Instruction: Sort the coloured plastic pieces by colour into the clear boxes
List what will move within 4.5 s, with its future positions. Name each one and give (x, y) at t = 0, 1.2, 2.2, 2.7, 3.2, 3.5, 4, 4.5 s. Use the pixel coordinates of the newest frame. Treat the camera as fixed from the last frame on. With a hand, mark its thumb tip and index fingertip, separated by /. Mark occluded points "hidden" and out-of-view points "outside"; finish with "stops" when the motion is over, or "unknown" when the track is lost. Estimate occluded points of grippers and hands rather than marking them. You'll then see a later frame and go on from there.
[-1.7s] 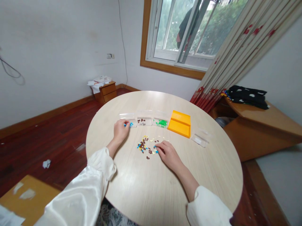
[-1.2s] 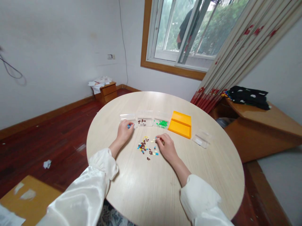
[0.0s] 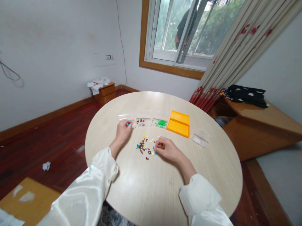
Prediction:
blue plastic piece: (154, 148) (153, 141) (147, 137) (125, 124) (124, 124) (124, 125) hidden hidden
blue plastic piece: (155, 154) (155, 154) (155, 154) (155, 154) (157, 153) (157, 153) (154, 148) (151, 142)
left hand: (132, 124)/(132, 124) (153, 142)/(154, 142) (148, 137)/(148, 138) (128, 124)/(129, 124) (127, 123)/(128, 123) (129, 123)/(129, 123) (140, 130)/(141, 132) (150, 142)/(150, 141)
right hand: (156, 148)/(156, 149) (155, 141)/(154, 143) (153, 146)/(153, 147) (155, 156)/(154, 155) (156, 156)/(154, 153) (157, 155)/(156, 153) (154, 147)/(153, 150) (152, 142)/(150, 144)

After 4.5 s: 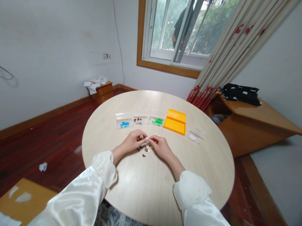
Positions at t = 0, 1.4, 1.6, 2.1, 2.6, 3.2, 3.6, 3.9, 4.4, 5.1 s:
blue plastic piece: (147, 139) (121, 123) (121, 124) hidden hidden hidden hidden hidden hidden hidden
blue plastic piece: hidden (134, 146) (134, 146) (135, 144) (136, 144) (134, 133) (134, 133) (135, 131) (135, 132) hidden
blue plastic piece: hidden hidden hidden hidden hidden hidden hidden hidden (133, 150) (139, 142)
left hand: (147, 140)/(147, 139) (124, 123)/(125, 120) (126, 123)/(126, 121) (137, 141)/(136, 143) (134, 144)/(136, 144) (136, 135)/(136, 136) (134, 131)/(133, 133) (137, 131)/(136, 133) (136, 131)/(134, 135) (140, 140)/(139, 143)
right hand: (148, 140)/(147, 142) (141, 148)/(136, 144) (142, 146)/(138, 144) (144, 143)/(141, 143) (139, 146)/(137, 147) (136, 149)/(133, 147) (133, 151)/(132, 153) (134, 152)/(133, 153) (134, 152)/(132, 150) (142, 141)/(140, 142)

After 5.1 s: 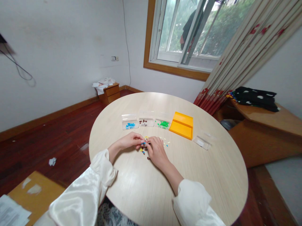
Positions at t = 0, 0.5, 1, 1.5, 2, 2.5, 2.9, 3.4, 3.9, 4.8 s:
blue plastic piece: (143, 144) (141, 139) (124, 121) (126, 122) hidden hidden hidden hidden hidden hidden
blue plastic piece: (167, 145) (167, 145) (167, 145) (168, 145) (163, 139) (152, 141) (143, 131) (127, 127) (128, 127) hidden
blue plastic piece: hidden hidden (147, 149) (147, 149) (147, 149) (147, 149) (147, 149) (147, 149) (148, 148) (149, 142)
left hand: (145, 143)/(144, 145) (144, 137)/(142, 141) (127, 120)/(128, 121) (127, 122)/(128, 123) (140, 129)/(140, 130) (151, 141)/(151, 142) (142, 132)/(143, 133) (129, 127)/(131, 127) (129, 127)/(131, 126) (149, 145)/(149, 147)
right hand: (147, 143)/(145, 144) (148, 143)/(146, 143) (172, 142)/(170, 142) (169, 146)/(167, 147) (164, 141)/(163, 143) (152, 141)/(151, 143) (150, 146)/(149, 147) (150, 150)/(148, 151) (149, 149)/(148, 151) (149, 144)/(148, 146)

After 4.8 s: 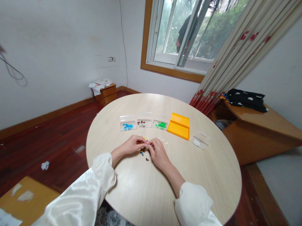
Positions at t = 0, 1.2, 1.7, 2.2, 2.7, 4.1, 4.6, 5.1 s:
blue plastic piece: (148, 144) (127, 126) hidden hidden hidden hidden hidden hidden
blue plastic piece: (142, 154) (142, 154) (147, 146) (148, 144) (131, 131) hidden hidden hidden
white plastic piece: hidden hidden hidden hidden (150, 142) (151, 136) (140, 123) (142, 127)
left hand: (148, 146)/(147, 148) (126, 126)/(127, 126) (139, 134)/(139, 135) (148, 144)/(148, 145) (138, 131)/(138, 131) (149, 135)/(151, 135) (139, 122)/(141, 122) (144, 128)/(145, 127)
right hand: (148, 145)/(147, 147) (144, 154)/(142, 156) (149, 146)/(147, 148) (149, 144)/(148, 146) (152, 144)/(148, 143) (153, 136)/(151, 136) (149, 142)/(146, 142) (151, 139)/(150, 141)

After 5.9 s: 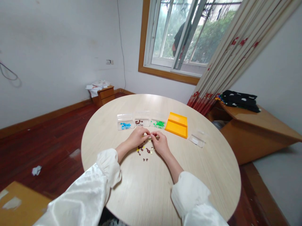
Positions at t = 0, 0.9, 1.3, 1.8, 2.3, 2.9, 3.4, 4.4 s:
white plastic piece: (151, 134) (137, 123) (137, 122) (139, 122) hidden hidden hidden hidden
white plastic piece: hidden (153, 141) (152, 142) (152, 140) (153, 134) (153, 135) (140, 124) (141, 125)
left hand: (150, 136)/(150, 136) (138, 123)/(139, 124) (137, 122)/(138, 123) (139, 124)/(140, 124) (150, 136)/(151, 135) (152, 136)/(152, 136) (140, 125)/(140, 126) (142, 125)/(140, 130)
right hand: (151, 135)/(149, 136) (154, 142)/(154, 142) (153, 142)/(153, 143) (154, 140)/(153, 141) (154, 135)/(154, 137) (154, 135)/(153, 137) (157, 141)/(157, 142) (155, 143)/(155, 144)

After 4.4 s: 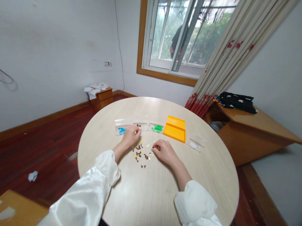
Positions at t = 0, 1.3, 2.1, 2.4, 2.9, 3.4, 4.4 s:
white plastic piece: hidden hidden (150, 154) (151, 150) (152, 146) (152, 142) (140, 131)
left hand: (140, 130)/(138, 135) (139, 130)/(140, 131) (137, 129)/(138, 129) (137, 131)/(139, 131) (136, 135)/(138, 137) (149, 143)/(150, 142) (140, 132)/(142, 132)
right hand: (154, 148)/(153, 149) (153, 148)/(148, 149) (152, 153)/(149, 155) (152, 149)/(150, 152) (153, 147)/(150, 148) (155, 143)/(154, 144) (147, 154)/(147, 153)

